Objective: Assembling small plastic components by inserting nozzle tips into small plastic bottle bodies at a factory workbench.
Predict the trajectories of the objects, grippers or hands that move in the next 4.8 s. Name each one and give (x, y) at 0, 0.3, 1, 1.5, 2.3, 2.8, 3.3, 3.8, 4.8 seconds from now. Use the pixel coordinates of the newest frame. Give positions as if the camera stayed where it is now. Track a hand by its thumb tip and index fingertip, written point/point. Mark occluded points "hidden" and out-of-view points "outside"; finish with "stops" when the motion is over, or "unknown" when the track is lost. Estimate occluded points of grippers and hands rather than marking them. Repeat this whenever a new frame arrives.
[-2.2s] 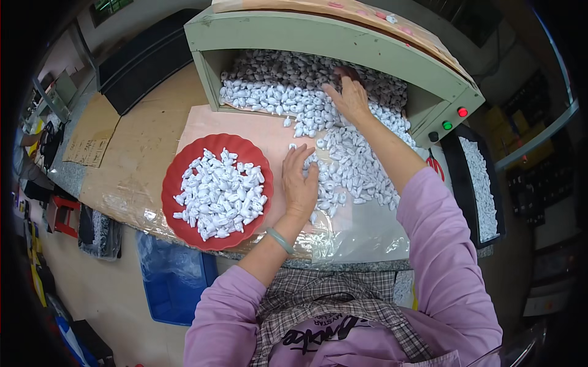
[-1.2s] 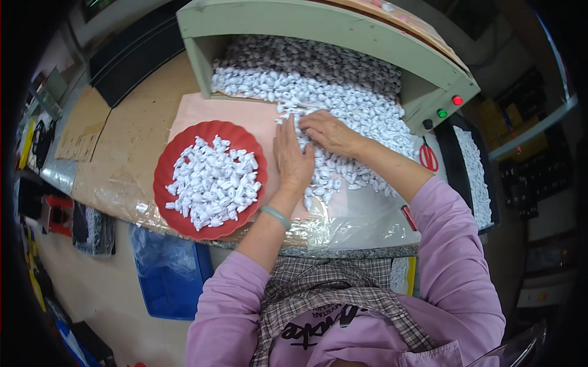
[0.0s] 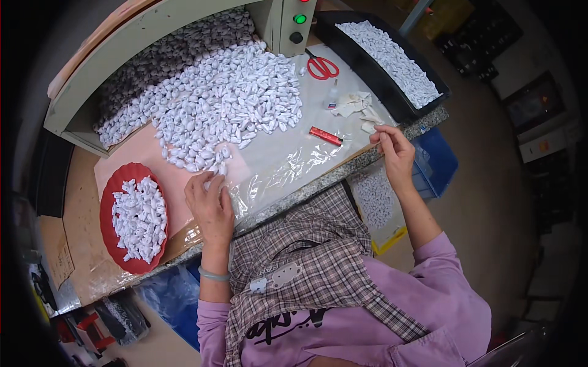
small translucent glue bottle with needle tip: (332, 97) (332, 97) (339, 94) (310, 158) (281, 183) (276, 192) (276, 194) (276, 196) (278, 199)
round white plastic part with socket: hidden hidden (249, 167) (251, 182) (261, 202) (262, 204) (263, 206) (265, 208) (268, 209)
left hand: (222, 189)/(221, 176) (221, 191)/(218, 179) (250, 175)/(249, 166) (244, 184)/(250, 168) (256, 210)/(259, 189) (257, 209)/(262, 191) (258, 210)/(264, 192) (260, 212)/(266, 194) (263, 214)/(267, 197)
right hand: (379, 135)/(374, 128) (347, 103)/(350, 80) (343, 96)/(342, 80) (324, 154)/(318, 141) (320, 167)/(308, 140) (317, 179)/(308, 145) unknown

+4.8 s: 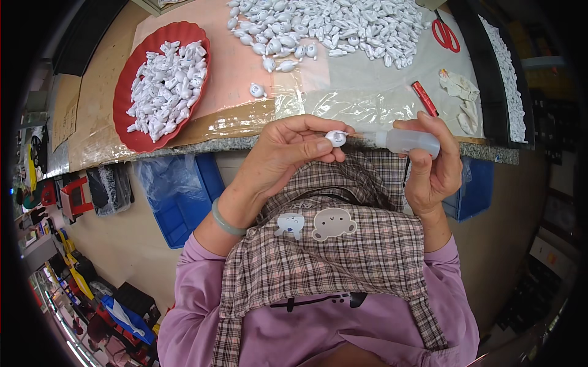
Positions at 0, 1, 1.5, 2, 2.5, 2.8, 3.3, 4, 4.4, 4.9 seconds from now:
small translucent glue bottle with needle tip: (409, 142) (397, 151) (404, 140) (408, 104) (350, 57) (353, 63) (390, 122) (376, 152) (373, 160) (376, 175)
round white plastic part with socket: (336, 139) (327, 129) (328, 127) (321, 129) (309, 126) (301, 125) (314, 128) (324, 140) (324, 145) (329, 148)
tapered white plastic tip: hidden hidden hidden hidden (335, 53) (339, 74) (347, 120) (334, 142) (333, 147) (338, 149)
left hand: (329, 141)/(342, 124) (325, 139)/(332, 115) (324, 134)/(332, 113) (310, 127)/(321, 117) (302, 127)/(313, 108) (295, 128)/(306, 108) (309, 133)/(320, 113) (322, 150)/(327, 126) (321, 155)/(327, 132) (330, 159)/(335, 138)
right hand: (412, 148)/(421, 113) (393, 164)/(409, 124) (399, 148)/(416, 116) (403, 102)/(403, 86) (340, 58)/(343, 47) (346, 64)/(353, 56) (353, 122)/(347, 113) (339, 145)/(337, 138) (337, 149)/(339, 142) (342, 154)/(348, 147)

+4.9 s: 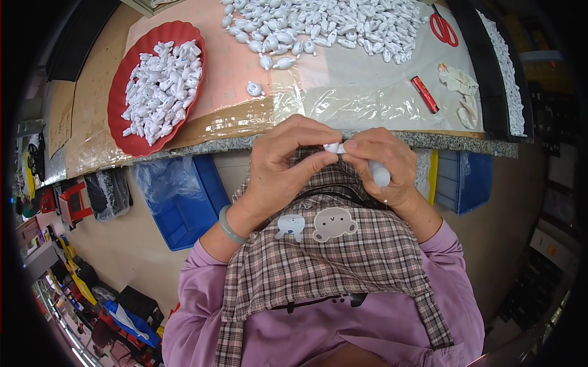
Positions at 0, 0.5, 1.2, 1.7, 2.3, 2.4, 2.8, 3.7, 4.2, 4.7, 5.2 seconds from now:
small translucent glue bottle with needle tip: (379, 173) (379, 184) (373, 151) (371, 152) (371, 167) (370, 167) (370, 167) (367, 167) (384, 153) (379, 152) (374, 155)
round white plastic part with socket: (331, 147) (337, 158) (325, 137) (319, 135) (326, 146) (326, 146) (326, 146) (323, 144) (306, 131) (289, 129) (270, 118)
tapered white plastic tip: (341, 148) (345, 158) (341, 141) (334, 139) (337, 145) (337, 146) (337, 146) (335, 143) (307, 118) (279, 133) hidden
left hand: (332, 157)/(338, 136) (335, 162)/(342, 146) (328, 148)/(330, 119) (322, 145)/(324, 118) (325, 153)/(332, 133) (325, 153)/(332, 133) (324, 152)/(333, 133) (321, 148)/(329, 131) (292, 124)/(310, 105) (273, 109)/(297, 109) (260, 95)/(252, 84)
right hand: (345, 153)/(351, 145) (345, 159)/(354, 154) (337, 150)/(344, 134) (337, 148)/(341, 132) (340, 150)/(346, 142) (340, 150)/(346, 142) (340, 150)/(345, 141) (338, 148)/(344, 138) (351, 144)/(355, 124) (348, 144)/(352, 128) (345, 144)/(348, 134)

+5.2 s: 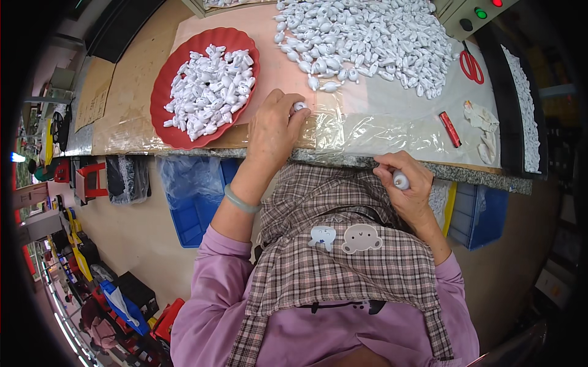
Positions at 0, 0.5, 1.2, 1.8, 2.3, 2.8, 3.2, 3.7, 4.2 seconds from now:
small translucent glue bottle with needle tip: (401, 180) (404, 172) (431, 150) (432, 167) (427, 168) (426, 169) (424, 175) (423, 173) (420, 178)
round white plastic part with socket: (314, 135) (299, 124) (337, 162) (339, 154) (338, 154) (338, 176) (337, 157) (337, 158) (332, 154)
round white plastic part with socket: (299, 107) (316, 116) (361, 150) (363, 156) (364, 159) (364, 164) (362, 163) (361, 163) (356, 157)
left hand: (305, 112)/(299, 101) (327, 118)/(326, 107) (351, 144)/(365, 139) (354, 155)/(368, 147) (356, 157)/(369, 149) (355, 160)/(368, 155) (355, 159)/(364, 152) (354, 159)/(364, 153) (352, 156)/(358, 148)
right hand: (377, 168)/(381, 159) (389, 168)/(395, 142) (426, 152)/(430, 132) (440, 169)/(441, 136) (433, 174)/(435, 139) (431, 172)/(434, 142) (424, 182)/(433, 148) (424, 180)/(433, 148) (412, 185)/(428, 155)

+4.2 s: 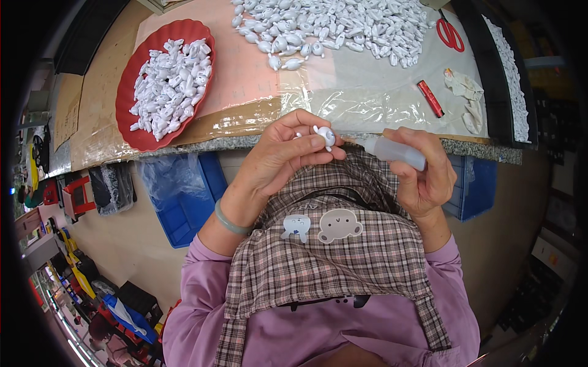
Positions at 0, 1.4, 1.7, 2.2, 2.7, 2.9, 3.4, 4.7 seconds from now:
small translucent glue bottle with needle tip: (398, 153) (402, 111) (387, 74) (369, 56) (377, 90) (376, 124) (371, 140) (371, 164)
round white plastic part with socket: (299, 136) (283, 132) (284, 131) (279, 132) (280, 131) (286, 134) (292, 144) (301, 160)
tapered white plastic tip: hidden hidden hidden hidden hidden hidden (285, 148) (292, 165)
round white plastic part with socket: (325, 137) (310, 130) (311, 130) (307, 129) (307, 127) (313, 130) (322, 139) (329, 155)
tapered white plastic tip: hidden hidden hidden (352, 60) (353, 93) (346, 124) (338, 140) (339, 155)
left hand: (320, 135)/(327, 126) (304, 131)/(315, 118) (303, 129)/(316, 119) (299, 129)/(313, 116) (298, 129)/(313, 115) (306, 131)/(319, 120) (321, 146)/(328, 131) (327, 164)/(335, 146)
right hand: (390, 163)/(405, 128) (389, 116)/(397, 94) (371, 73)/(374, 60) (361, 58)/(361, 48) (356, 98)/(356, 88) (346, 133)/(347, 120) (340, 142)/(344, 135) (339, 160)/(348, 151)

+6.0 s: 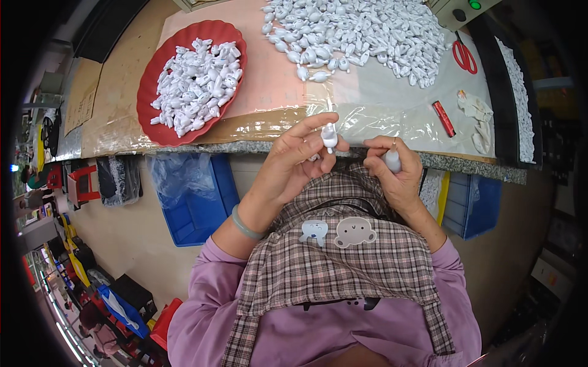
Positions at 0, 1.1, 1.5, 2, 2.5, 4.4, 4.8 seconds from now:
small translucent glue bottle with needle tip: (391, 160) (386, 162) (385, 163) (384, 166) (387, 176) hidden (386, 181)
round white plastic part with socket: (312, 157) (309, 151) (310, 152) (319, 164) (324, 172) stops
tapered white plastic tip: hidden (301, 157) (301, 158) (309, 170) hidden (315, 175) (316, 176)
round white plastic part with socket: (330, 139) (331, 144) (332, 146) (345, 155) (347, 163) stops
tapered white plastic tip: (329, 129) (346, 143) (348, 146) (358, 157) (358, 162) hidden (360, 166)
left hand: (321, 138)/(334, 117) (336, 156)/(342, 133) (337, 157)/(345, 136) (345, 165)/(355, 144) (346, 168)/(357, 148) stops

